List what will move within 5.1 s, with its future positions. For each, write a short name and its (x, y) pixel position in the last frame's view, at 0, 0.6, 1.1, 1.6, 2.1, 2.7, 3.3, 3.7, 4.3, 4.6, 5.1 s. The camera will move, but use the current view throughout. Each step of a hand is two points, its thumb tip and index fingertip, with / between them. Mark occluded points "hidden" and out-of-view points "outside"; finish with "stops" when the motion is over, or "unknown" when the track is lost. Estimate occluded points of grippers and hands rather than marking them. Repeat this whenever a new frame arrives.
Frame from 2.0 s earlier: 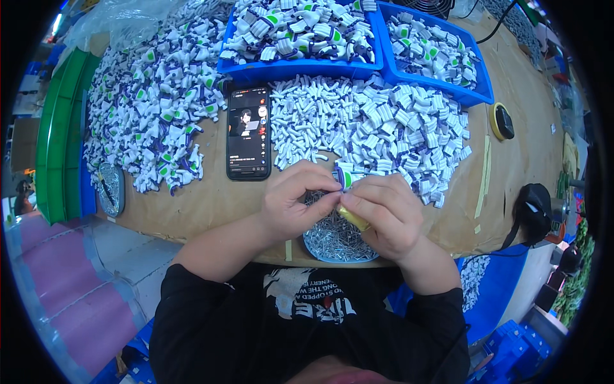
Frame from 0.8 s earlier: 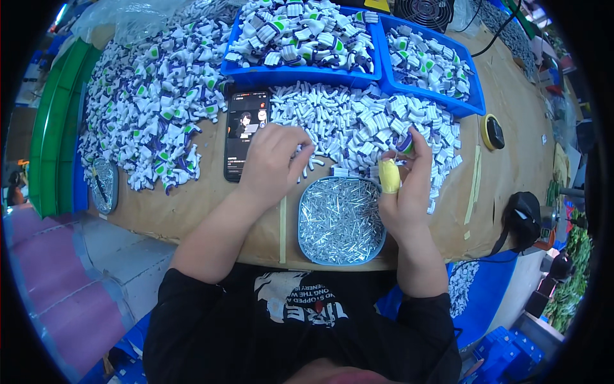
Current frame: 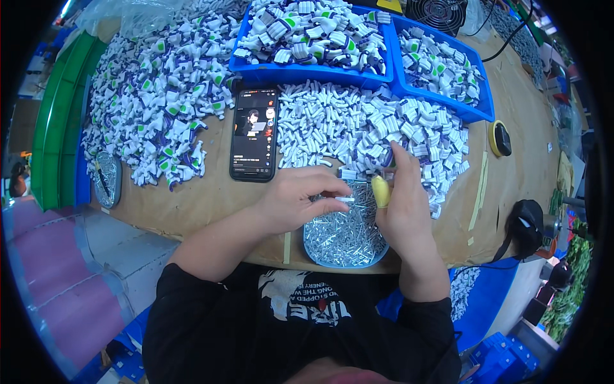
white, purple and green toy palm: (389, 156) (387, 155) (393, 210) (353, 186) (352, 191) (352, 189) (353, 197) (356, 193) (355, 198) (356, 200) (351, 196)
white single toy finger: (344, 199) (340, 194) (338, 189) (332, 180) (337, 187) (339, 186) (341, 191) (342, 189) (341, 193) (340, 194) hidden
left hand: (344, 207)/(343, 196) (336, 204)/(338, 193) (334, 194)/(337, 185) (331, 189)/(334, 175) (332, 199)/(336, 184) (335, 198)/(338, 185) (337, 201)/(337, 187) (336, 203)/(339, 190) (335, 205)/(339, 193) (334, 204)/(337, 194) (335, 199)/(338, 188)
right hand: (388, 189)/(397, 144) (388, 185)/(395, 140) (371, 221)/(399, 179) (347, 211)/(353, 170) (351, 211)/(349, 174) (356, 208)/(350, 174) (350, 211)/(346, 183) (351, 213)/(348, 181) (351, 216)/(347, 186) (351, 215)/(346, 188) (350, 206)/(348, 181)

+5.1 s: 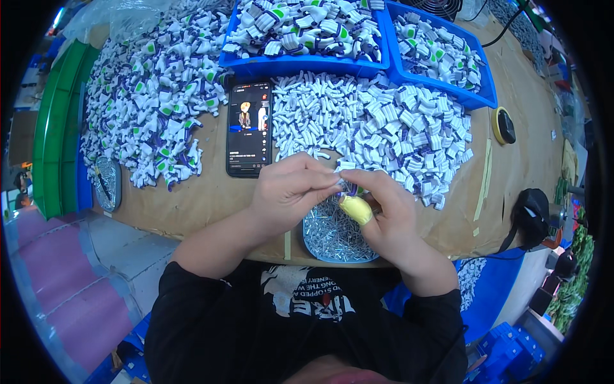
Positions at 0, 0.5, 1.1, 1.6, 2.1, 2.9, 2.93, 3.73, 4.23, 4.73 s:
white, purple and green toy palm: (350, 189) (360, 187) (356, 184) (356, 184) (351, 192) (354, 214) (354, 215) (358, 213) (362, 205) hidden
white three-finger toy piece: hidden (347, 186) (340, 180) (341, 180) (339, 183) (340, 215) (340, 216) (345, 214) (339, 200) hidden
left hand: (334, 192)/(337, 182) (338, 202)/(343, 177) (325, 178)/(338, 163) (328, 184)/(339, 166) (326, 190)/(324, 162) (333, 202)/(335, 213) (332, 204)/(334, 217) (341, 206)/(337, 222) (275, 158)/(315, 179) (199, 90)/(190, 72)
right hand: (350, 199)/(347, 173) (356, 200)/(353, 178) (351, 206)/(354, 168) (352, 207)/(351, 170) (345, 213)/(339, 174) (340, 242)/(343, 199) (340, 243)/(343, 200) (330, 243)/(345, 200) (349, 229)/(355, 185) (343, 231)/(333, 205)

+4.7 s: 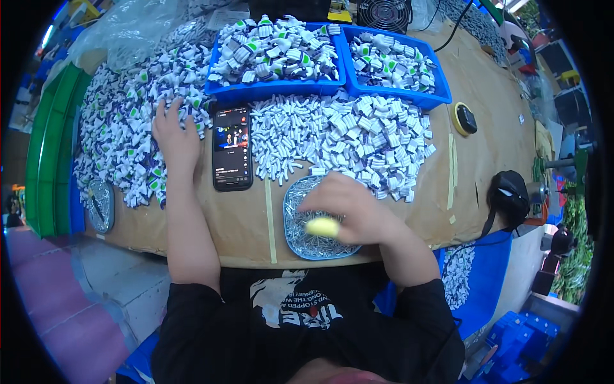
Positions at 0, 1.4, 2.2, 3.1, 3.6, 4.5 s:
white, purple and green toy palm: hidden (204, 118) (209, 114) (268, 148) (317, 177) (380, 133)
left hand: (186, 117)/(178, 101) (199, 128)/(199, 111) (209, 115)/(204, 114) (311, 192)/(313, 179) (310, 191)/(311, 178) (287, 175)/(288, 161)
right hand: (318, 226)/(306, 202) (317, 224)/(309, 218) (313, 229)/(306, 223) (323, 198)/(325, 190) (326, 199)/(325, 189) (371, 159)/(382, 122)

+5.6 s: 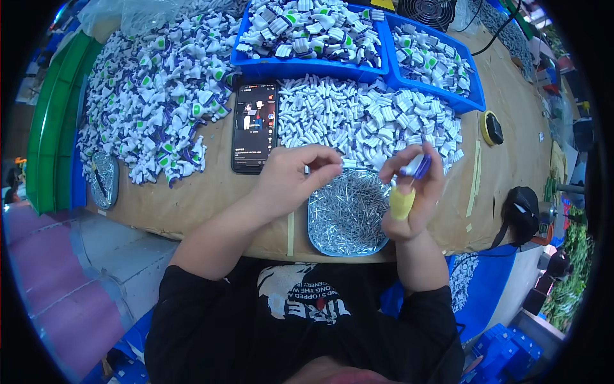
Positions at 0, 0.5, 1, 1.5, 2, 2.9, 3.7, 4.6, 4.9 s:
white, purple and green toy palm: (417, 167) (381, 193) (351, 175) (351, 178) (363, 179) (359, 188) (355, 192) (355, 211) (361, 211)
white single toy finger: (347, 164) (344, 173) (341, 183) hidden hidden (352, 190) hidden hidden hidden
white three-finger toy piece: hidden hidden hidden hidden (333, 163) (338, 176) (344, 191) (343, 212) (348, 212)
left hand: (333, 172)/(337, 161) (340, 176)/(343, 170) (337, 175)/(337, 164) (342, 181)/(341, 171) (332, 170)/(336, 149) (332, 180)/(336, 167) (334, 185)/(344, 182) (339, 200)/(358, 215) (346, 197)/(355, 214)
right hand: (399, 189)/(427, 140) (364, 226)/(389, 165) (354, 192)/(347, 158) (358, 195)/(345, 160) (361, 187)/(358, 164) (358, 197)/(358, 178) (345, 209)/(342, 175) (341, 241)/(348, 199) (334, 247)/(347, 198)

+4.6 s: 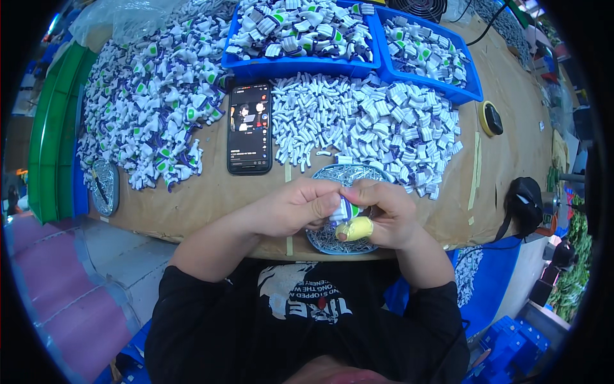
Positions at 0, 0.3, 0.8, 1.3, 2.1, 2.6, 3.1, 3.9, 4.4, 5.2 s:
white, purple and green toy palm: (351, 208) (357, 208) (355, 192) hidden hidden hidden hidden hidden hidden hidden
white, purple and green toy palm: hidden hidden hidden hidden (208, 95) (328, 156) (344, 168) (343, 171) (392, 125) (394, 123)
white three-finger toy piece: (339, 210) (344, 209) (339, 188) hidden hidden hidden hidden hidden hidden hidden
left hand: (334, 197)/(355, 213) (341, 194)/(352, 211) (325, 175)/(334, 196) (202, 100)/(197, 87) (198, 101)/(198, 89) (325, 179)/(325, 161) (333, 188)/(334, 170) (332, 187)/(331, 180) (313, 162)/(312, 153) (325, 162)/(321, 152)
right hand: (338, 239)/(343, 196) (331, 245)/(342, 196) (328, 210)/(344, 174) (402, 169)/(415, 108) (347, 226)/(329, 219) (342, 223)/(343, 210) (348, 219)/(358, 205) (346, 205)/(349, 181) (384, 153)/(396, 115) (396, 148)/(399, 109)

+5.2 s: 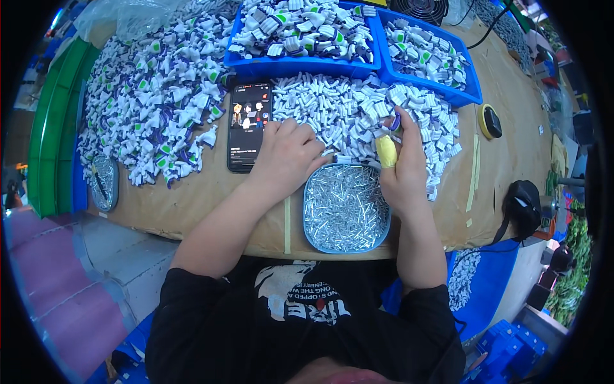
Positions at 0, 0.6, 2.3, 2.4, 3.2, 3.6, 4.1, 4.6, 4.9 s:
white, purple and green toy palm: (392, 123) (369, 169) (345, 175) (345, 174) (357, 161) (351, 176) (353, 172) (342, 177) (345, 180)
white three-finger toy piece: hidden (343, 162) hidden hidden hidden (341, 176) (327, 164) (330, 170) (336, 179)
left hand: (324, 162)/(319, 152) (320, 150)/(326, 154) (337, 184)/(331, 171) (336, 184)/(332, 171) (332, 176)/(343, 162) (336, 178)/(342, 169) (320, 154)/(329, 149) (324, 161)/(331, 156) (329, 178)/(333, 166)
right hand: (394, 148)/(398, 110) (357, 187)/(368, 141) (347, 192)/(338, 160) (348, 191)/(339, 159) (358, 189)/(342, 165) (348, 190)/(344, 164) (349, 189)/(352, 166) (341, 198)/(342, 177) (337, 199)/(341, 161)

